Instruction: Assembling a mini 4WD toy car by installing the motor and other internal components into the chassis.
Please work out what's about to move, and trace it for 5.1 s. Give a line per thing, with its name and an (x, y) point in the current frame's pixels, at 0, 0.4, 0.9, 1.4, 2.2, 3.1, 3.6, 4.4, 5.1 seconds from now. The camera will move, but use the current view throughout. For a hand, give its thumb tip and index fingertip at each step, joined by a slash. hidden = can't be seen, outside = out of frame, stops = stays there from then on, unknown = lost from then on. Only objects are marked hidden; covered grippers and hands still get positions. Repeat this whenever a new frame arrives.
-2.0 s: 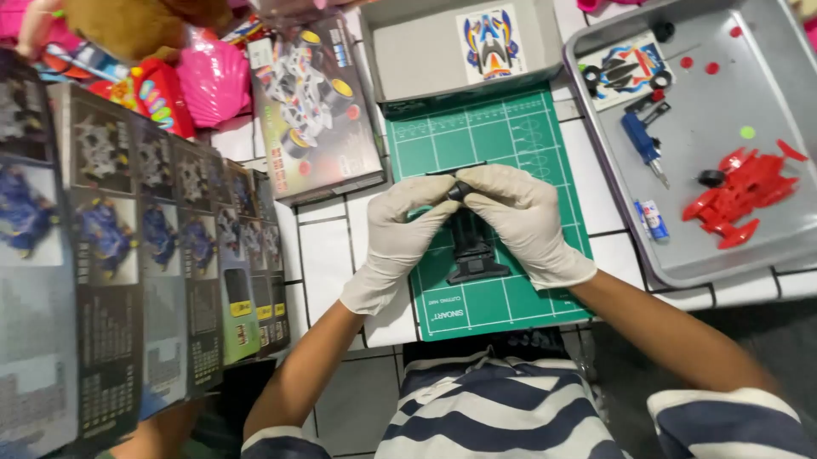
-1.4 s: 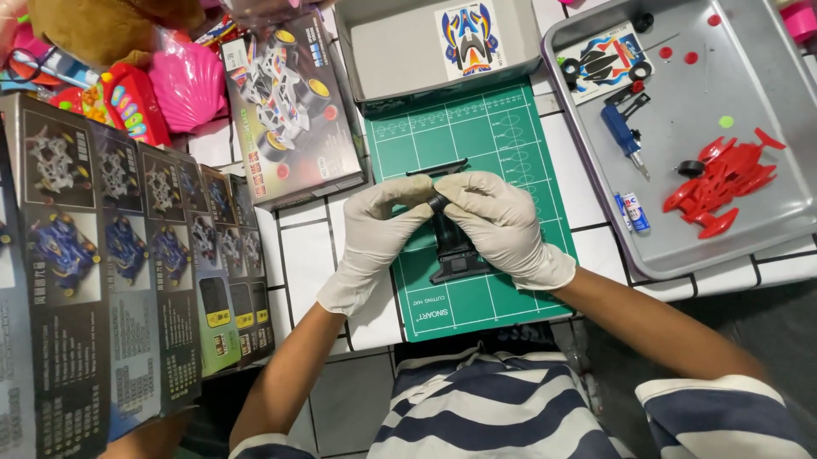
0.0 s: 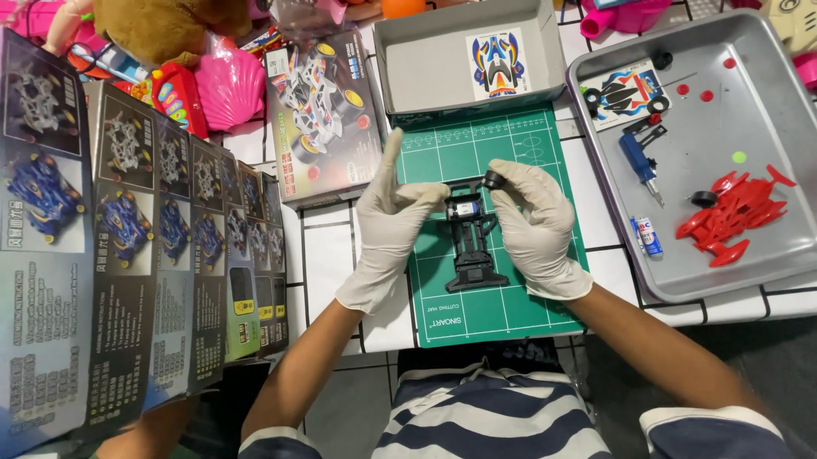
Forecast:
black toy wheel: (493, 180) (464, 211) (458, 204) (465, 205) (462, 210) (462, 202) (457, 198) (464, 205) (461, 208)
left hand: (447, 191)/(396, 134) (479, 219)/(463, 191) (465, 208)/(455, 180) (469, 216)/(444, 159) (468, 216)/(457, 201) (455, 202)/(453, 192) (463, 203)/(457, 188) (470, 217)/(449, 178) (464, 215)/(449, 189)
right hand: (493, 188)/(496, 167) (469, 212)/(471, 192) (464, 211)/(467, 191) (468, 207)/(470, 185) (462, 212)/(466, 200) (465, 212)/(472, 197) (470, 206)/(468, 198) (462, 213)/(475, 181) (461, 214)/(465, 196)

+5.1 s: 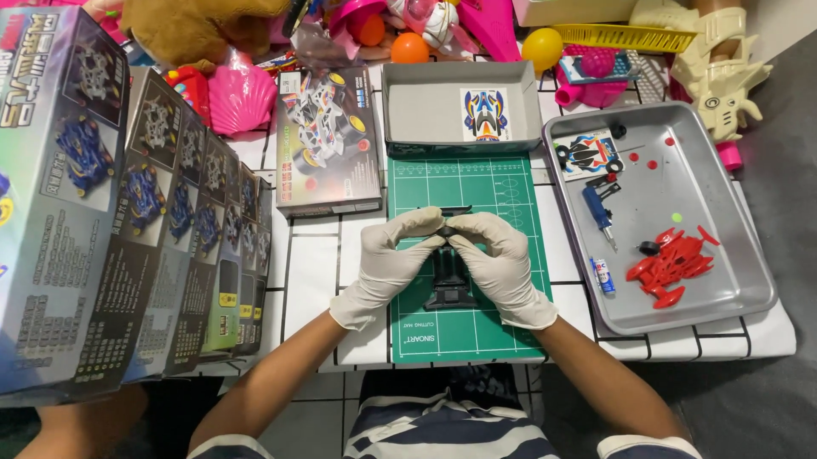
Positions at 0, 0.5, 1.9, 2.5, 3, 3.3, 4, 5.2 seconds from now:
black toy wheel: (447, 231) (492, 223) (645, 227) stops
black toy wheel: (618, 130) (618, 130) (618, 130) (635, 127) (529, 185) (457, 228) (460, 223) (469, 232)
left hand: (448, 238)/(438, 212) (449, 276)/(409, 176) (434, 294)/(421, 180) (426, 271)/(438, 207) (459, 217)/(464, 218) (450, 228)/(454, 214) (458, 225)/(457, 209) (465, 239)/(463, 225)
right hand: (446, 236)/(452, 220) (487, 230)/(489, 220) (631, 138)/(630, 123) (624, 133)/(626, 127) (518, 189)/(537, 177) (455, 232)/(464, 216) (462, 238)/(478, 203) (465, 238)/(472, 223)

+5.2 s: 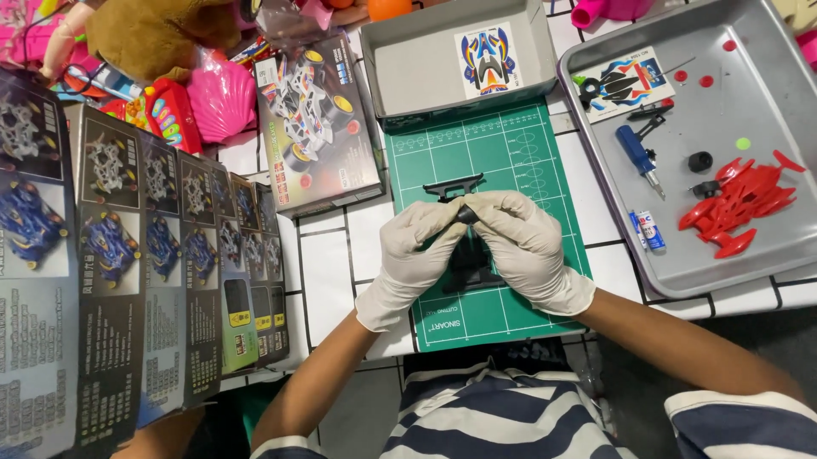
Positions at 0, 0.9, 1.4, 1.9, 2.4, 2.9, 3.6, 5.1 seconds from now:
black toy wheel: (467, 214) (468, 218) (462, 223) (464, 224) (463, 218) (467, 227) (633, 179) (636, 193)
left hand: (471, 216)/(468, 200) (474, 224)/(462, 208) (474, 228)/(461, 213) (470, 229)/(460, 220) (463, 221)/(457, 215) (474, 221)/(466, 210) (459, 234)/(406, 151) (469, 279)/(414, 155)
right hand: (470, 215)/(475, 199) (473, 221)/(471, 202) (463, 224)/(470, 209) (463, 221)/(468, 211) (467, 217)/(469, 208) (462, 228)/(457, 215) (628, 195)/(628, 165) (597, 90)/(585, 72)

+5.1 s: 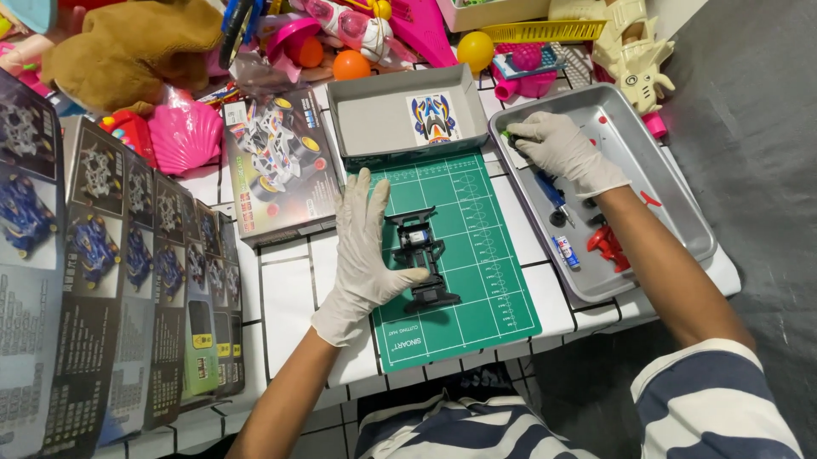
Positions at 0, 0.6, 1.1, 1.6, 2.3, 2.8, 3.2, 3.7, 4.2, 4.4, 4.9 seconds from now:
black toy wheel: (514, 140) (518, 142) (517, 137) (397, 223) (403, 218) (405, 219) (403, 223) (401, 225) (408, 223) (417, 218) (415, 242)
left hand: (434, 285)/(384, 180) (434, 279)/(385, 181) (436, 261)/(387, 187) (417, 225)/(409, 205) (414, 227)/(401, 210) (403, 226)/(402, 210) (401, 235)/(395, 213) (417, 251)/(396, 215) (399, 227)/(395, 202) (408, 230)/(399, 201) (416, 243)/(404, 201)
right hand: (518, 145)/(508, 131) (524, 140)/(512, 131) (522, 145)/(516, 123) (406, 229)/(407, 211) (404, 227)/(410, 210) (408, 228)/(413, 214) (402, 226)/(409, 216) (402, 228)/(408, 220) (412, 229)/(412, 202) (420, 224)/(420, 196) (394, 244)/(400, 231)

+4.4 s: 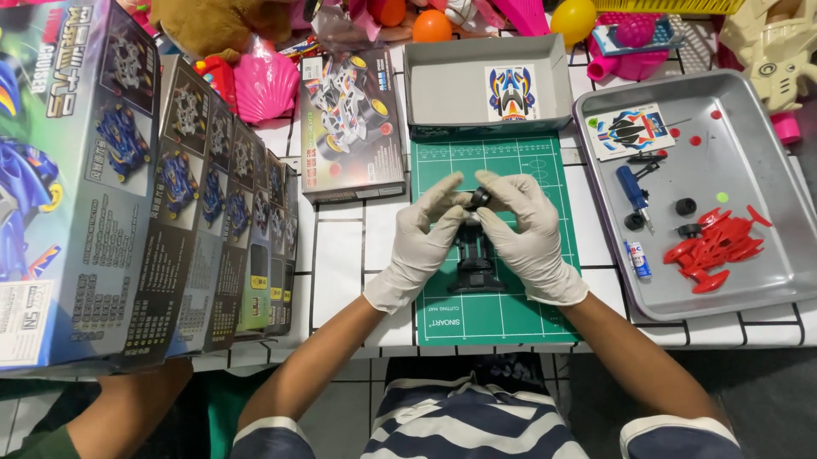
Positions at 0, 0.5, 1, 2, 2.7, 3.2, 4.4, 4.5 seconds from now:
black toy wheel: (480, 198) (474, 224) (480, 222) (471, 211) (474, 207) (471, 205) (469, 207) (476, 214)
left hand: (466, 209)/(461, 177) (472, 223)/(467, 177) (465, 216)/(473, 184) (464, 209)/(465, 193) (465, 205)/(464, 197) (471, 212)/(464, 201) (469, 205)/(461, 197) (480, 214)/(470, 205)
right hand: (479, 205)/(485, 175) (450, 221)/(458, 209) (466, 214)/(470, 207) (467, 211)/(470, 197) (481, 205)/(479, 188) (475, 209)/(476, 189) (469, 211)/(471, 193) (471, 218)/(472, 197)

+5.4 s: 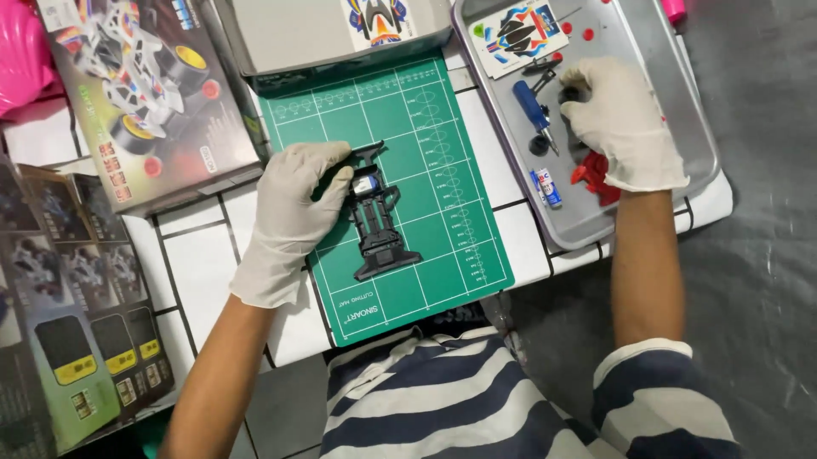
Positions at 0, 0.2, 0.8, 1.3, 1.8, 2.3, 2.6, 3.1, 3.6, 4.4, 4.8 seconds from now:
black toy wheel: (573, 93) (589, 105) (572, 137) (569, 111) (573, 109) (592, 113) stops
blue-handled screwdriver: (534, 111) (534, 111) (532, 135) (538, 148) stops
black toy car chassis with motor: (374, 213) (374, 213) (374, 213) (374, 213) (374, 213) (374, 213) (374, 213) (374, 213) (362, 202) stops
left hand: (350, 170)/(347, 152) (350, 170)/(348, 153) (347, 169)/(349, 153) (348, 173)/(349, 156) (339, 164)/(344, 148) (335, 173)/(338, 151) (345, 186)/(341, 152) (319, 255)/(278, 203) (373, 250)/(366, 226) (376, 236)/(377, 243) (377, 238)/(376, 247)
right hand: (571, 103)/(558, 79) (573, 113)/(558, 104) (555, 150)/(548, 130) (555, 123)/(547, 110) (559, 117)/(551, 106) (587, 100)/(578, 83) (569, 118)/(555, 101) (518, 155)/(511, 135) (399, 242)/(390, 238) (402, 244)/(394, 228) (401, 243)/(395, 227)

